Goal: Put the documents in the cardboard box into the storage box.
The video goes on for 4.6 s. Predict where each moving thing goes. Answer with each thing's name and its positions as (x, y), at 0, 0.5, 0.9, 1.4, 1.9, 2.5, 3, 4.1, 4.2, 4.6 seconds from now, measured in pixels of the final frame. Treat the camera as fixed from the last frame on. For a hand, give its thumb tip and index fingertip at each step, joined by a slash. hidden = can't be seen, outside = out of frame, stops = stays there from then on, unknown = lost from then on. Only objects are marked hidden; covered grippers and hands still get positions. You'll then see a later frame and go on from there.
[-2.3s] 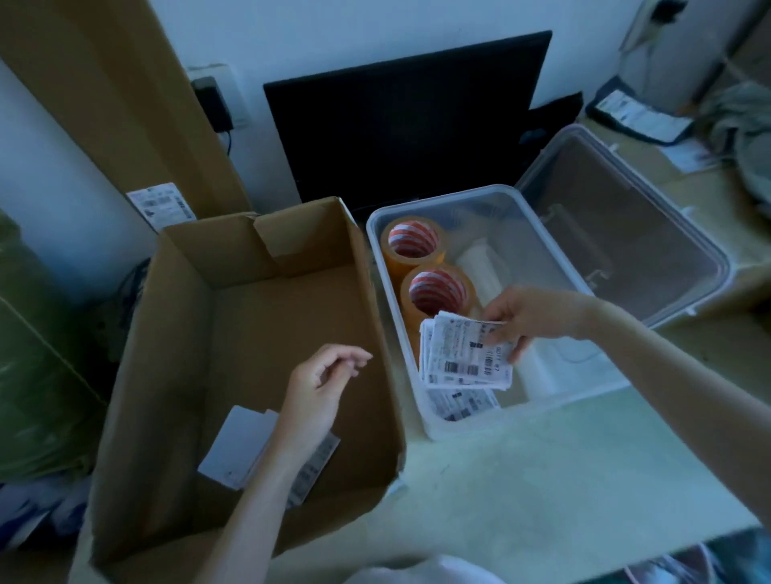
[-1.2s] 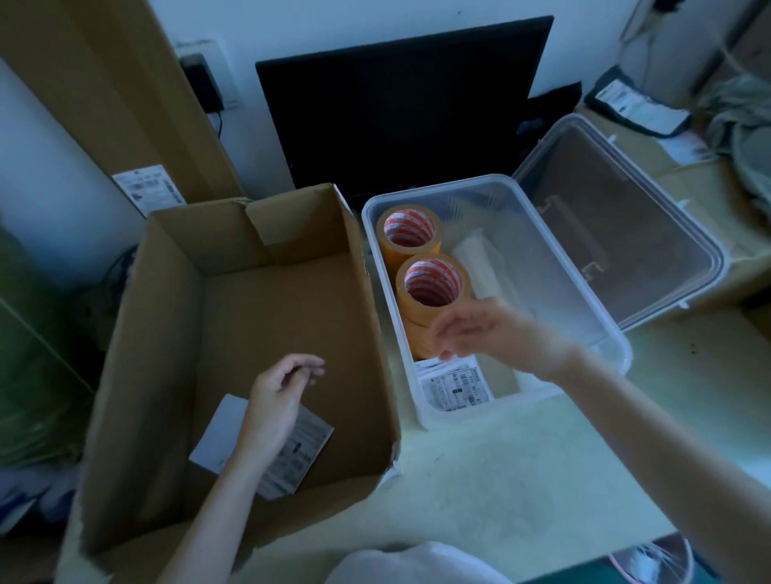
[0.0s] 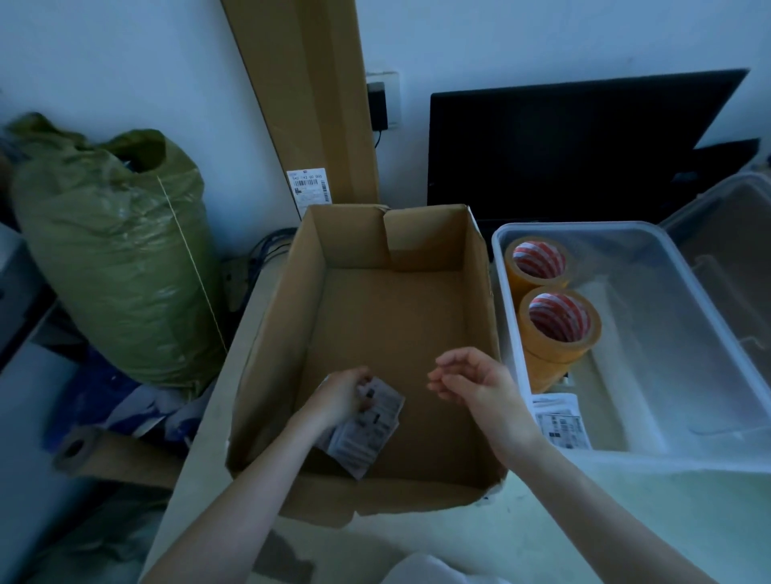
stack of white shipping labels: (376, 409) (392, 362) (405, 362) (412, 372) (422, 380) (587, 377) (557, 421) (568, 418) stops
stack of white shipping labels: (325, 410) (325, 410) (325, 410) (325, 410) (325, 410) (325, 410) (325, 410) hidden hidden (337, 394)
left hand: (375, 398)/(378, 383) (376, 339)/(375, 311) (383, 332)/(381, 329) (400, 330)/(415, 335) (403, 346)/(411, 351) (502, 364)/(511, 370) (480, 360)/(491, 365) (380, 363)/(385, 356) (364, 377)/(362, 367) (346, 420)/(327, 381)
right hand: (445, 377)/(436, 364) (405, 383)/(396, 372) (426, 380)/(413, 370) (424, 388)/(415, 380) (443, 376)/(439, 389) (620, 354)/(611, 359) (589, 398)/(576, 404) (503, 362)/(493, 362) (472, 371)/(461, 371) (434, 363)/(419, 363)

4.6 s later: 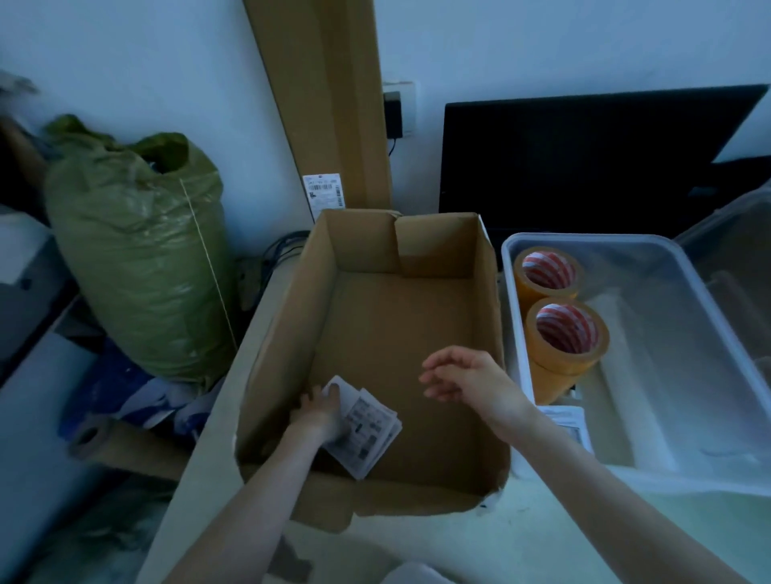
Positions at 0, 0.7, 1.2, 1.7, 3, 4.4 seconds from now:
stack of white shipping labels: (342, 395) (344, 395) (343, 397) (351, 387) (479, 352) (441, 348)
small pile of white shipping labels: (365, 434) (365, 434) (365, 434) (365, 434) (383, 440) hidden
left hand: (349, 422)/(333, 382) (345, 416)/(329, 387) (345, 419)/(324, 384) (341, 375)/(343, 371) (375, 439)/(369, 417) (410, 334)/(406, 316)
right hand: (438, 368)/(423, 368) (437, 375)/(423, 373) (434, 377)/(418, 375) (436, 378)/(421, 377) (487, 361)/(482, 336) (462, 357)/(449, 344)

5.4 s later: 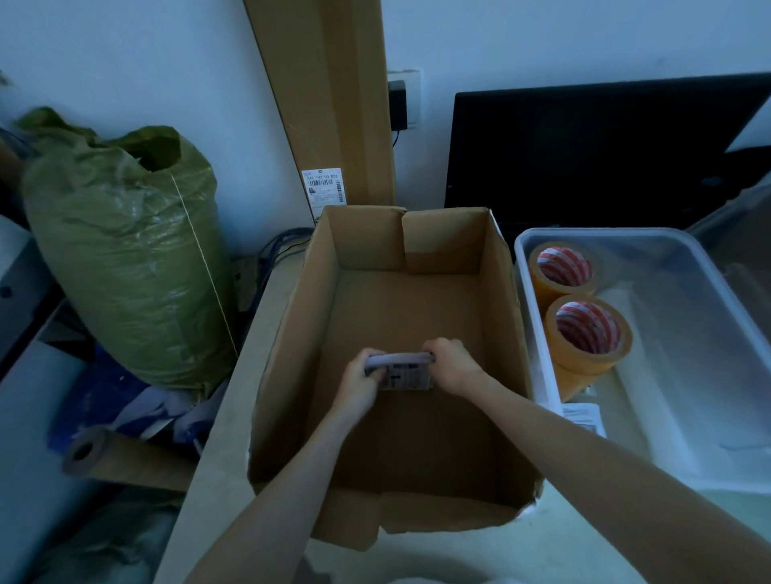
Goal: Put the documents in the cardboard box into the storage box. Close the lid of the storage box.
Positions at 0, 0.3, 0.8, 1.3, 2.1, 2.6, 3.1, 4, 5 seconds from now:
stack of white shipping labels: (402, 371) (404, 378) (492, 349) (640, 406) (582, 438) (607, 440) stops
clear plastic storage box lid: (741, 265) (741, 265) (741, 265) (741, 265) (741, 265) (741, 265) outside (744, 290) (653, 328)
left hand: (383, 371)/(390, 358) (391, 374)/(391, 361) (462, 323)/(462, 310) (577, 372)/(585, 367) (550, 380)/(554, 360) (559, 381)/(559, 356) (553, 384)/(558, 368) (557, 380)/(556, 344) (546, 355)/(550, 339)
right hand: (427, 362)/(419, 355) (425, 372)/(418, 370) (516, 349)/(506, 353) (667, 409)/(656, 416) (624, 438)/(611, 431) outside/(756, 321) outside outside (652, 482)/(609, 412)

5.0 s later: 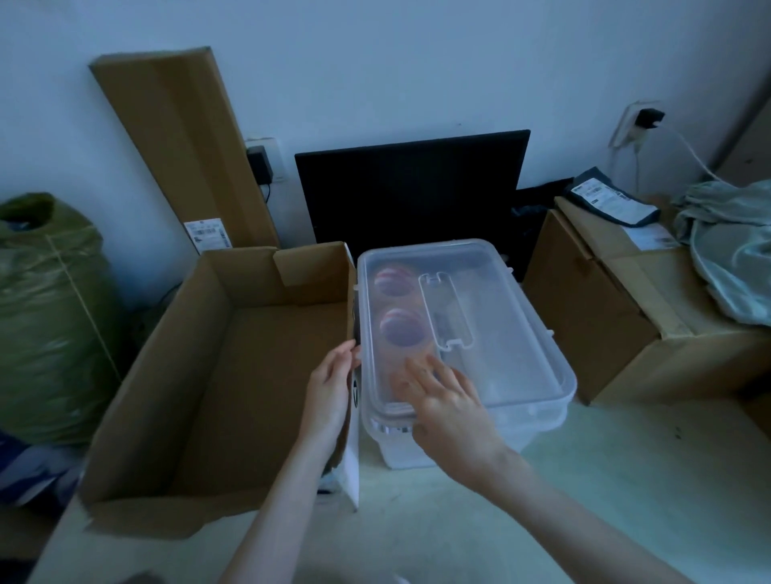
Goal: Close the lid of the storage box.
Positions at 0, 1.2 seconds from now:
left hand: (344, 348)/(357, 337) (369, 367)/(358, 341)
right hand: (431, 440)/(399, 388) (489, 366)/(510, 338)

